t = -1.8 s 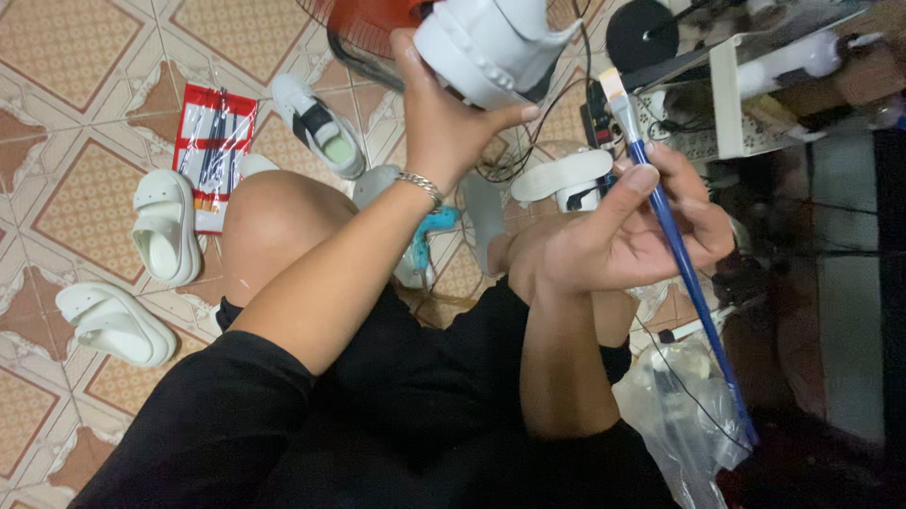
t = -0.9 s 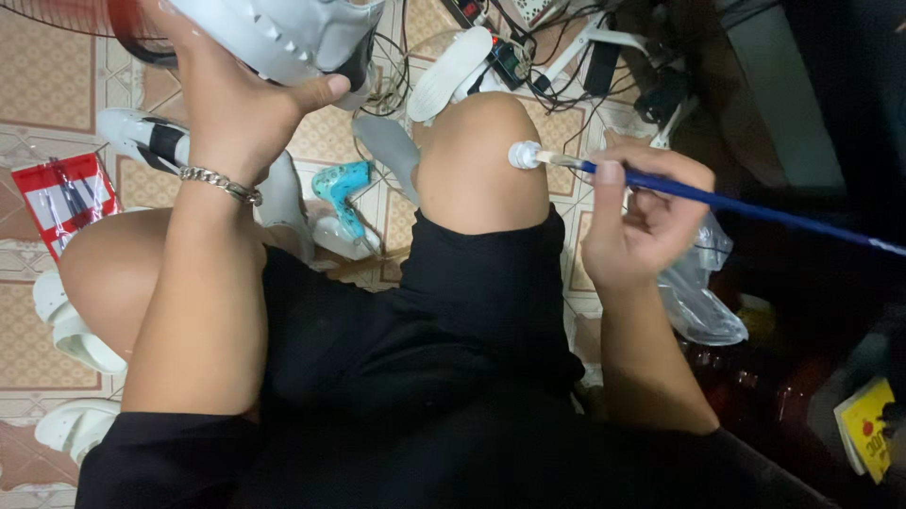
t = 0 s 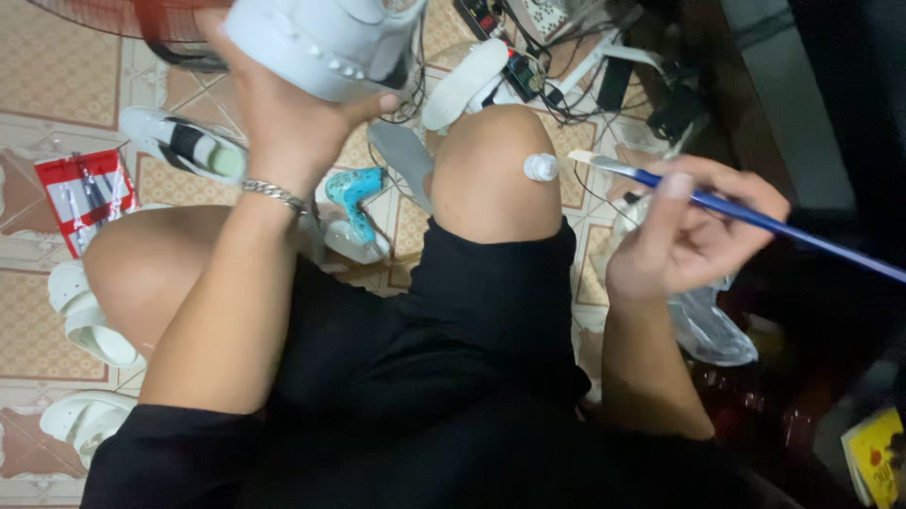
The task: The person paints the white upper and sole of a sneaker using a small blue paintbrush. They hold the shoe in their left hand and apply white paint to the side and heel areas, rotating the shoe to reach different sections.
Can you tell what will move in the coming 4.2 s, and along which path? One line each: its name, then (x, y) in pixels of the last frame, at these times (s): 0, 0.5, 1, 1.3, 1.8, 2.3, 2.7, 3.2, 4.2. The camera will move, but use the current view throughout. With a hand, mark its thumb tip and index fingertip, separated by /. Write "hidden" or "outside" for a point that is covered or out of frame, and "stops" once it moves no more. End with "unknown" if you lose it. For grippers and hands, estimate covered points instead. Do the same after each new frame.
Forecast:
white sneaker with black band: (326, 40) (328, 20) (326, 9) (323, 12) (329, 14) (329, 18) (322, 17) stops
blue paintbrush: (743, 215) (582, 123) (519, 120) (503, 114) (496, 112) (498, 121) (487, 119) (495, 118) (510, 120)
left hand: (397, 89)/(251, 11) (390, 95)/(258, 36) (378, 90)/(257, 30) (378, 90)/(259, 30) (379, 95)/(258, 30) (377, 93)/(258, 27) (375, 93)/(252, 29) stops
right hand: (669, 173)/(708, 176) (495, 46)/(528, 78) (440, 48)/(470, 81) (417, 41)/(449, 67) (417, 47)/(454, 80) (409, 49)/(448, 80) (405, 51)/(445, 79) (419, 55)/(459, 88) (418, 39)/(448, 66)

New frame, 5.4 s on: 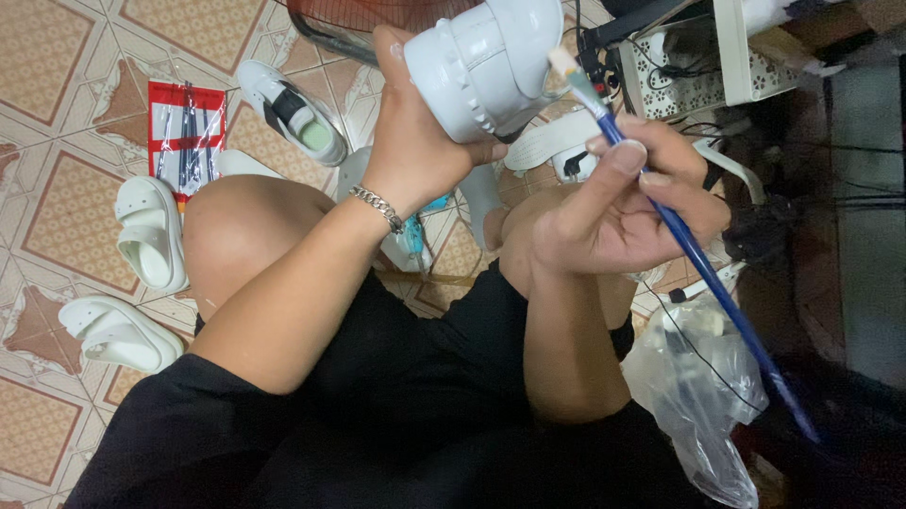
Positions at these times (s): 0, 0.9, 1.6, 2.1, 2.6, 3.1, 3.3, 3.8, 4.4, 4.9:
blue paintbrush: (685, 242) (676, 243) (669, 251) (659, 252) (686, 274) (669, 236) (683, 245) (699, 251) (695, 234) (672, 215)
right hand: (636, 156)/(646, 185) (623, 156)/(639, 183) (590, 155)/(614, 184) (600, 165)/(624, 196) (597, 159)/(617, 189) (610, 152)/(628, 183) (617, 159)/(633, 184) (609, 146)/(625, 176) (606, 141)/(625, 172) (615, 142)/(633, 172)

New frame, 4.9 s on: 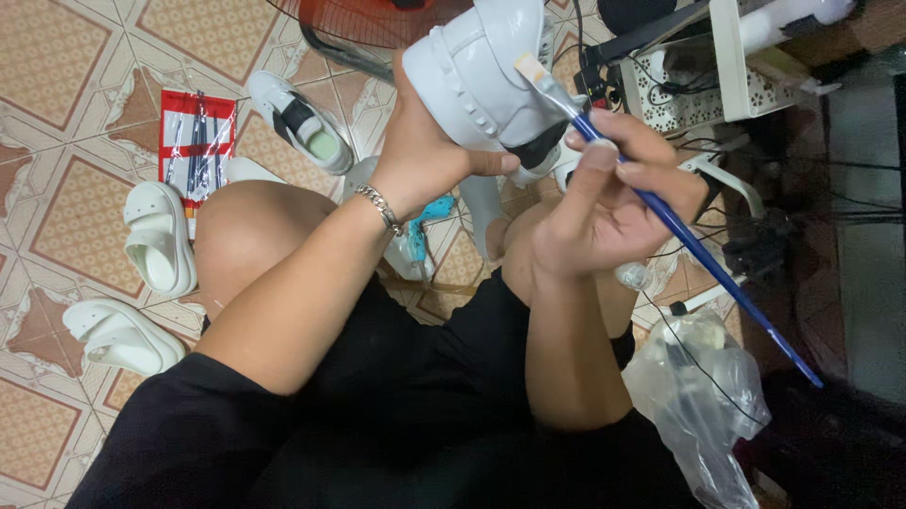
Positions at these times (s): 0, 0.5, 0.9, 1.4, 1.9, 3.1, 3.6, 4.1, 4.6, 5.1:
white sneaker with black band: (481, 76) (480, 73) (482, 73) (481, 70) (483, 71) outside (576, 34) (598, 108) (575, 95) (531, 39)
blue paintbrush: (670, 221) (702, 242) (690, 233) (704, 239) (681, 228) (571, 179) (642, 204) (653, 229) (645, 214) (638, 206)
left hand: (513, 163)/(430, 61) (512, 165)/(429, 63) (511, 166)/(431, 66) (514, 164)/(431, 64) (513, 164)/(429, 67) (469, 73)/(451, 34) (516, 225)/(491, 55) (436, 120)/(544, 134) (474, 160)/(548, 176) (424, 80)/(478, 84)
right hand: (616, 150)/(632, 179) (619, 148)/(636, 177) (619, 154)/(638, 180) (616, 152)/(632, 178) (632, 152)/(647, 180) (568, 115)/(553, 55) (649, 133)/(608, 78) (660, 142)/(637, 72) (651, 144)/(603, 205) (700, 168)/(677, 78)

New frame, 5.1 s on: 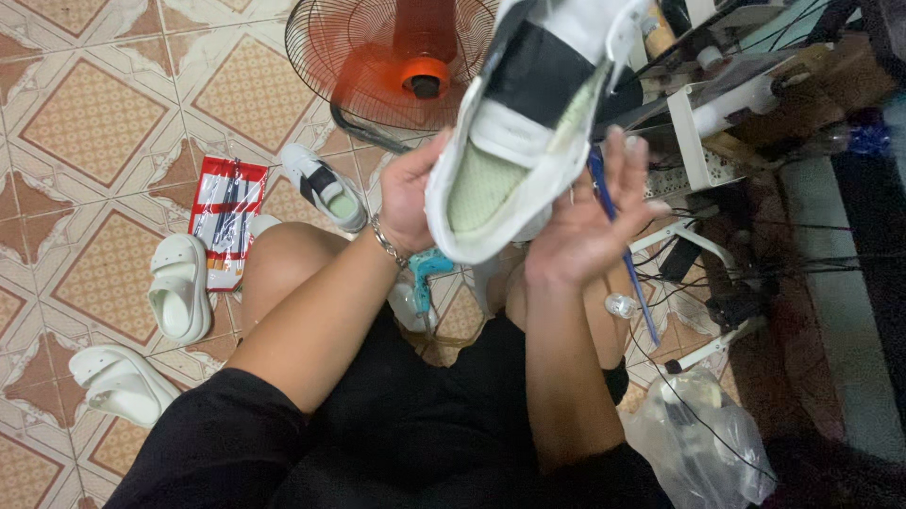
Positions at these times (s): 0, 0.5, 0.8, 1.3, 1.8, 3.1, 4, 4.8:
white sneaker with black band: (531, 113) (541, 167) (547, 189) (547, 191) (547, 187) (489, 120) (492, 129) (506, 130)
blue paintbrush: (617, 233) (780, 350) (794, 384) (780, 391) (779, 388) (637, 239) (637, 244) (632, 222)
left hand: (451, 140)/(491, 144) (484, 145)/(518, 164) (505, 164)/(538, 152) (508, 170)/(529, 156) (506, 166)/(528, 154) (451, 116)/(426, 78) (454, 124)/(430, 86) (471, 136)/(437, 91)
right hand: (660, 202)/(638, 140) (744, 312)/(767, 311) (737, 338)/(762, 342) (670, 310)/(692, 316) (699, 321)/(718, 329) (603, 189)/(613, 209) (596, 183)/(604, 201) (605, 185)/(615, 202)

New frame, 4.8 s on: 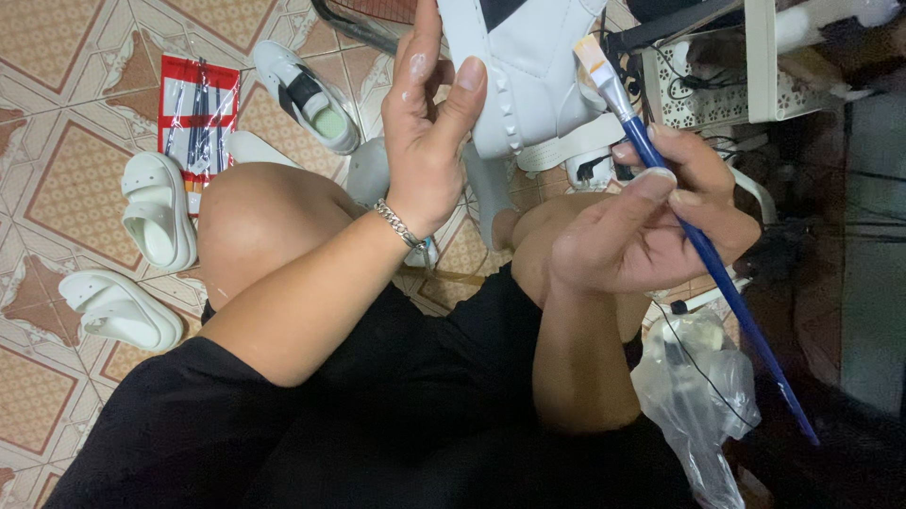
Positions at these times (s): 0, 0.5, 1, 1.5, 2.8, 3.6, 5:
white sneaker with black band: (524, 59) (524, 61) (523, 60) (507, 63) (502, 66) (499, 65) (487, 59)
blue paintbrush: (697, 239) (698, 240) (697, 241) (718, 264) (715, 260) (723, 291) (664, 274)
left hand: (472, 68)/outside (473, 69)/outside (473, 71)/outside (459, 62)/outside (448, 57)/outside (440, 53)/outside (428, 44)/outside
right hand: (664, 178)/(675, 202) (657, 179)/(671, 203) (661, 179)/(676, 205) (683, 194)/(678, 218) (671, 180)/(676, 206) (657, 189)/(661, 217) (619, 199)/(635, 227)

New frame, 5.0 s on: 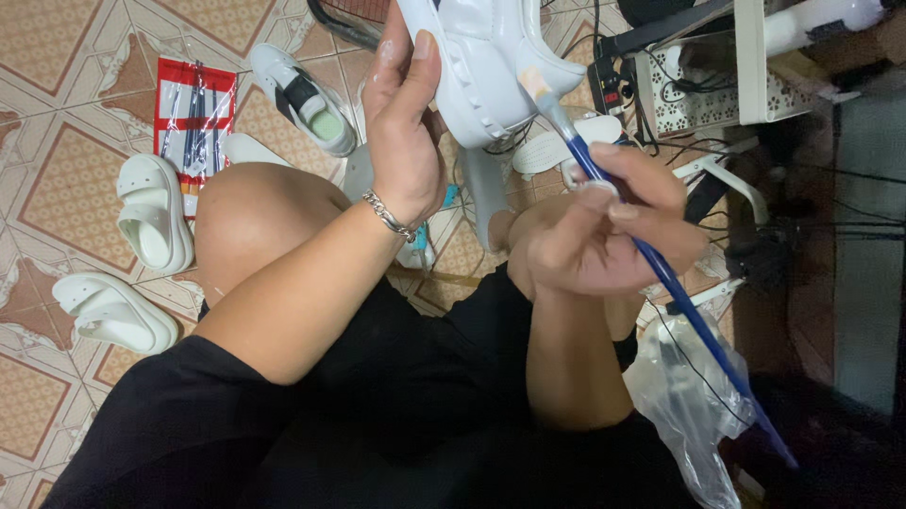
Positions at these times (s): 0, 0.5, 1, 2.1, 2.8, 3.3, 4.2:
white sneaker with black band: (484, 59) (483, 58) (483, 57) (481, 52) (481, 47) (496, 86) (496, 114)
blue paintbrush: (658, 266) (673, 283) (684, 290) (680, 277) (830, 332) (841, 440) (813, 434)
left hand: (427, 44)/outside (429, 45)/outside (428, 45)/outside (431, 43)/outside (436, 45)/(441, 9) (456, 97)/(494, 92) (457, 110)/(497, 112)
right hand: (615, 193)/(630, 220) (606, 185)/(623, 212) (620, 190)/(632, 217) (637, 181)/(646, 206) (802, 254)/(795, 271) (817, 387)/(838, 408) (708, 318)/(722, 328)

